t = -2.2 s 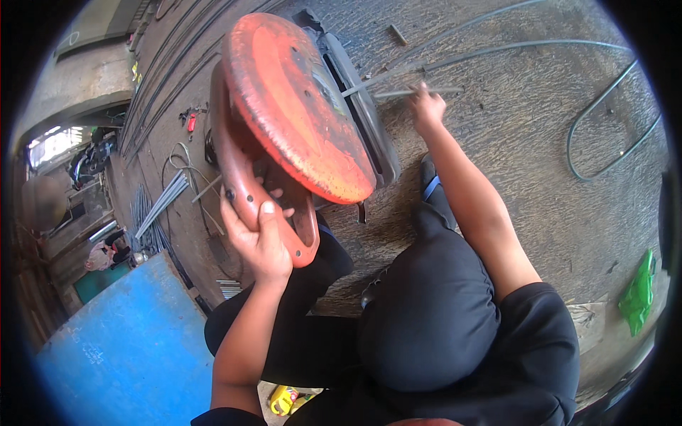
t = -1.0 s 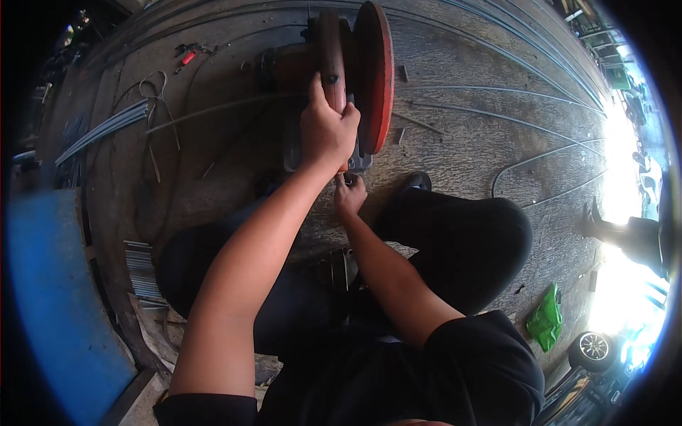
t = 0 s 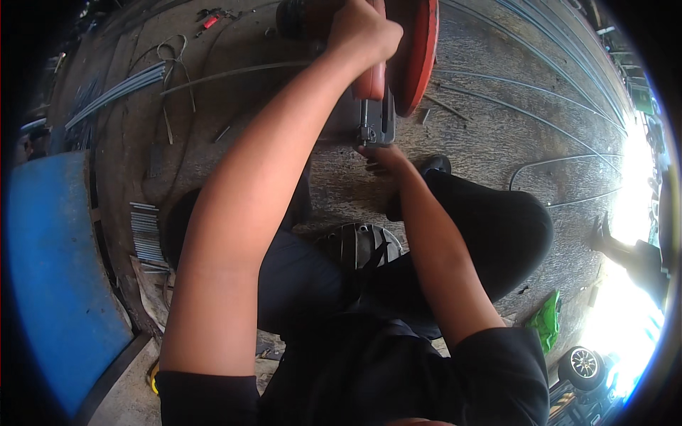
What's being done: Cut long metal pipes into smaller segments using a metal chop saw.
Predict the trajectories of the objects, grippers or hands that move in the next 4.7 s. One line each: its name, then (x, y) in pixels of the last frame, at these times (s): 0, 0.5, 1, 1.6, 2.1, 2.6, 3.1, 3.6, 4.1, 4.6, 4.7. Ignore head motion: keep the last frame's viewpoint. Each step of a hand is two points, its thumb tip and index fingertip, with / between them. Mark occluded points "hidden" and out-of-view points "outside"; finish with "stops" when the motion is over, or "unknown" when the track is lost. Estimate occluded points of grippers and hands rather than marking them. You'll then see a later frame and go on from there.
red metal chop saw: (389, 37) (392, 18) (391, 20) (384, 31) (383, 30) (383, 35) (382, 42) stops
left hand: (382, 21)/outside outside outside (382, 18)/(360, 5) (379, 33)/(357, 20) (378, 46)/(357, 33) (376, 56)/(356, 43) (376, 66)/(356, 49) (376, 74)/(357, 55) stops
right hand: (366, 150)/(370, 152) outside outside (407, 10)/outside (413, 30)/(432, 0) (411, 40)/(432, 10) (408, 49)/(430, 18) (407, 57)/(428, 26) (406, 61)/(427, 31) stops

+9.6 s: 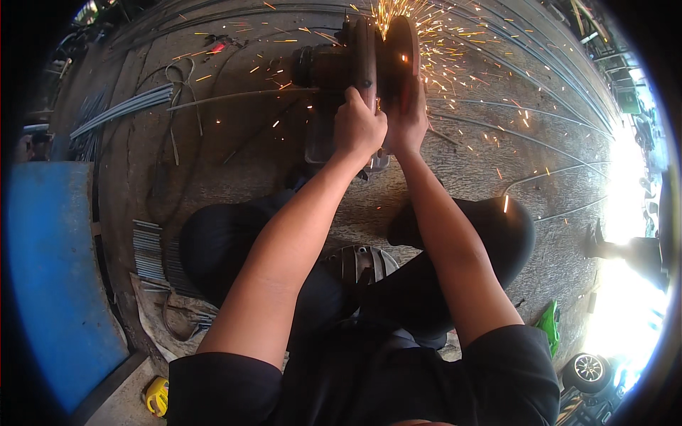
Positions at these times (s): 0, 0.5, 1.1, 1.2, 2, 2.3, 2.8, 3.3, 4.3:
red metal chop saw: (377, 79) (377, 79) (377, 80) (376, 80) (376, 81) (373, 86) (383, 65) (397, 57) (380, 46)
short ribbed steel rod segment: hidden hidden hidden hidden hidden hidden (430, 116) (402, 111) (452, 47)
left hand: (375, 111)/(360, 101) (375, 111)/(359, 103) (375, 112)/(360, 103) (375, 112)/(360, 102) (374, 115)/(360, 106) (371, 127)/(355, 107) (378, 49)/(362, 48) (370, 49)/(361, 45) (443, 92)/(443, 77)
right hand: (394, 99)/(415, 78) (396, 100)/(417, 79) (395, 100)/(415, 81) (396, 100)/(416, 81) (395, 101)/(415, 83) (390, 120)/(413, 99) (456, 57)/(452, 58) (413, 114)/(411, 115) (501, 61)/(487, 54)

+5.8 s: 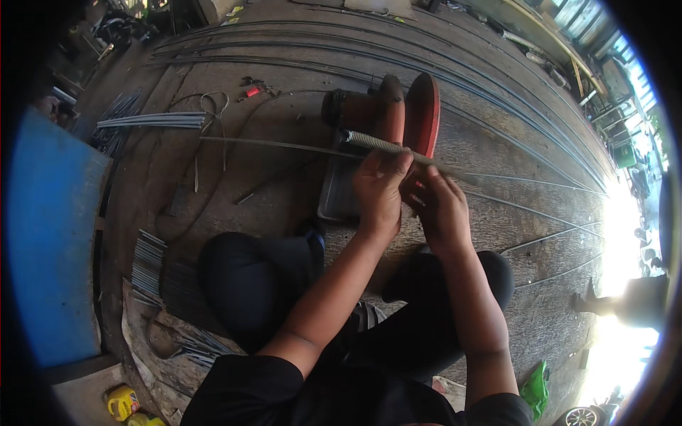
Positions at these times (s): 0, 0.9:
short ribbed steel rod segment: (400, 151) (413, 155)
left hand: (407, 157)/(401, 149) (422, 172)/(417, 161)
right hand: (434, 170)/(422, 165) (420, 206)/(420, 152)

